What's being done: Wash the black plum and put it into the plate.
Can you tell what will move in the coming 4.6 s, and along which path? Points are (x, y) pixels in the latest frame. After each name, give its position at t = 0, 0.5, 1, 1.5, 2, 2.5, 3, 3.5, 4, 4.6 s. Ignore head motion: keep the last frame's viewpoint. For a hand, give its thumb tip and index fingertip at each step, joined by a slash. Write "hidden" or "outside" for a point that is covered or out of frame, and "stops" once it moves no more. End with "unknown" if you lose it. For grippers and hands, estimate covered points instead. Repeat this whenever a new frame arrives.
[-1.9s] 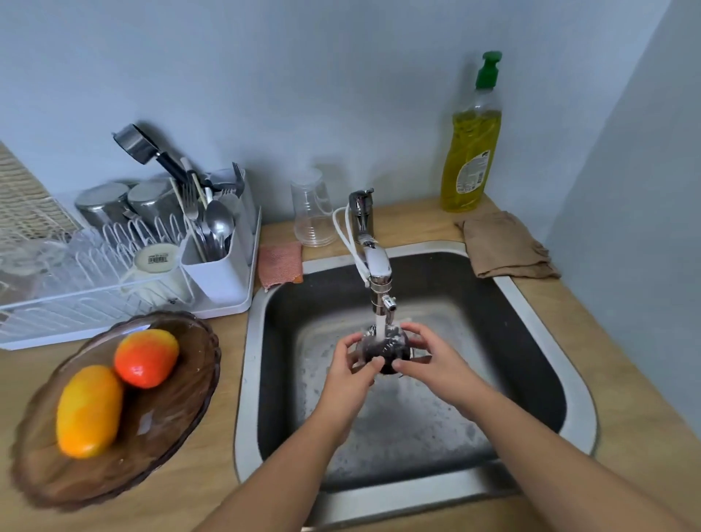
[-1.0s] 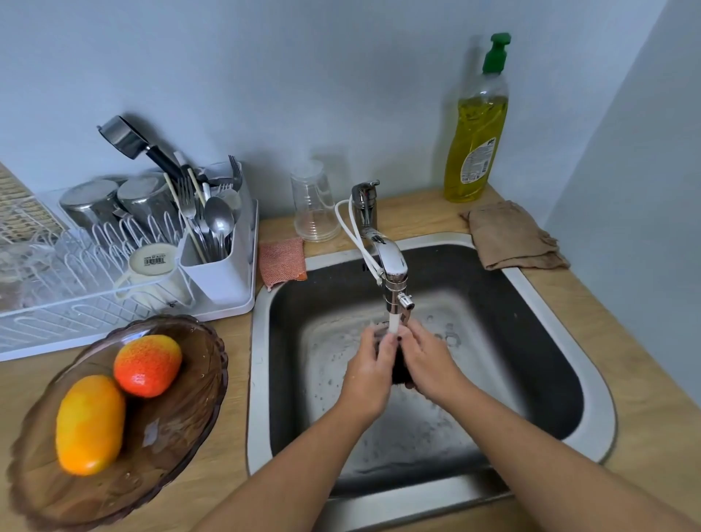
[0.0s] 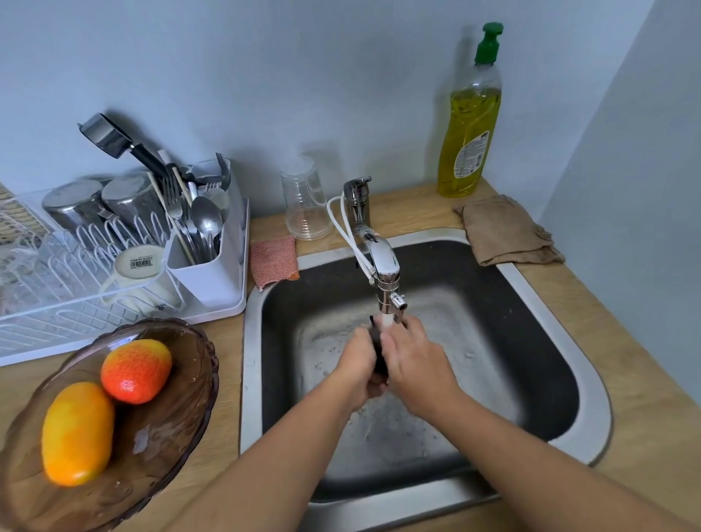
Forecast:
black plum: (380, 351) (402, 356) (401, 351) (387, 353) (390, 346) (395, 345) (398, 356) (380, 359) (401, 348) (411, 341)
left hand: (372, 329)/(394, 352) (382, 327)/(390, 340) (389, 325)/(398, 328) (374, 324)/(386, 333) (369, 315)/(379, 330) (381, 314)/(389, 328) (381, 330)/(392, 334) (363, 331)/(381, 341) (387, 322)/(392, 328) (417, 345)/(404, 325)
right hand: (381, 333)/(373, 324) (405, 320)/(393, 342) (404, 313)/(388, 336) (394, 322)/(388, 343) (394, 315)/(382, 333) (398, 315)/(388, 326) (399, 325)/(385, 336) (376, 348)/(365, 336) (409, 320)/(390, 322) (421, 311)/(402, 327)

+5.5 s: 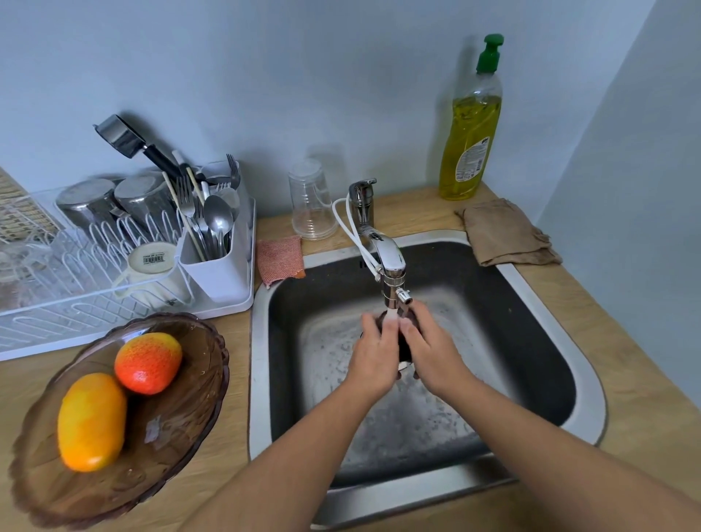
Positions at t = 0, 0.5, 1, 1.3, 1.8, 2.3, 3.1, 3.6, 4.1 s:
black plum: (400, 338) (388, 344) (395, 349) (400, 347) (396, 343) (391, 338) (382, 351) (361, 368) (325, 343)
left hand: (391, 309)/(391, 322) (382, 319)/(388, 321) (379, 316)/(391, 340) (390, 317)/(395, 332) (376, 321)/(395, 329) (376, 315)/(398, 311) (385, 369)/(371, 332) (367, 403)/(347, 357) (330, 378)/(294, 328)
right hand: (401, 317)/(388, 312) (392, 320)/(379, 323) (399, 318)/(388, 334) (411, 311)/(394, 333) (407, 315)/(390, 324) (405, 314)/(392, 319) (401, 357)/(387, 329) (380, 396)/(363, 352) (343, 378)/(334, 318)

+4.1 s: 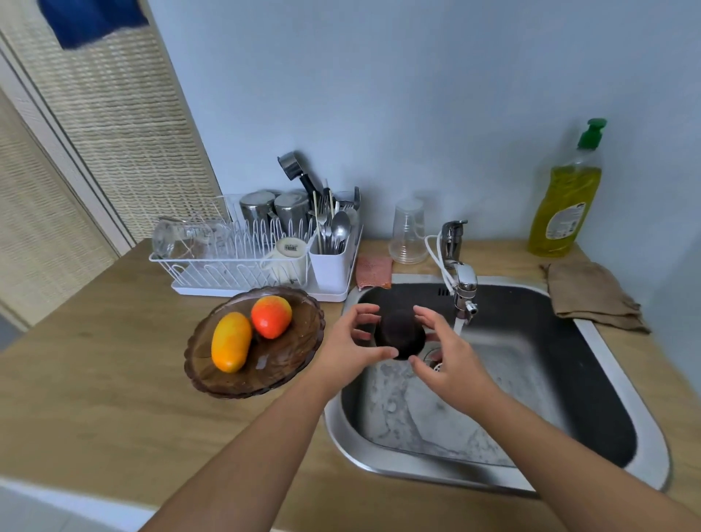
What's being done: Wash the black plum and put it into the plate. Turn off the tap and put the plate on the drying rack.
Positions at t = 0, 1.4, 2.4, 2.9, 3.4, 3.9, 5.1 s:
black plum: (399, 332) (267, 336) (263, 353) stops
left hand: (399, 351)/(380, 308) (260, 352)/(250, 317) (437, 258)/(433, 244) (464, 261)/(470, 257) (464, 259)/(470, 257) (458, 265)/(466, 256) (222, 367)/(196, 353)
right hand: (408, 357)/(411, 309) (272, 351)/(276, 315) (443, 228)/(442, 207) (471, 246)/(455, 223) (464, 243)/(457, 232) (463, 240)/(456, 233) (302, 349)/(311, 311)

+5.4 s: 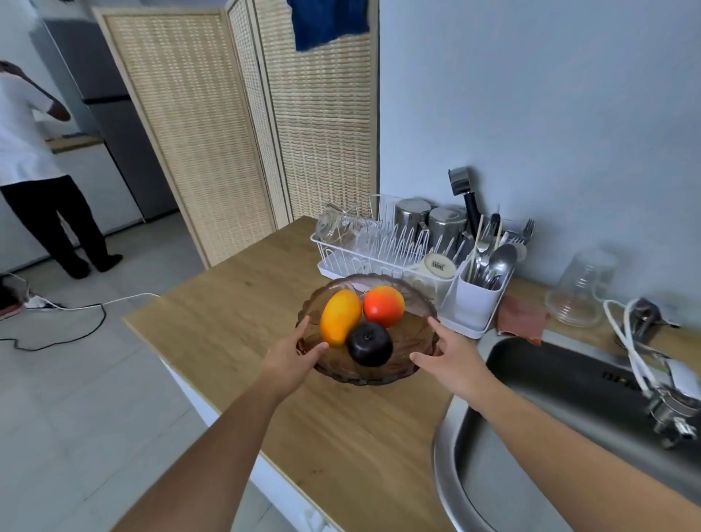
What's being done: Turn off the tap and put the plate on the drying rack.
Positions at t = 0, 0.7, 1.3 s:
black plum: (369, 343) (392, 234) (394, 240)
brown glass plate: (368, 329) (393, 219) (402, 228)
left hand: (327, 343)/(306, 316) (360, 221)/(348, 201) (372, 225)/(364, 208)
right hand: (409, 355)/(430, 314) (430, 233)/(451, 212) (435, 237)/(456, 224)

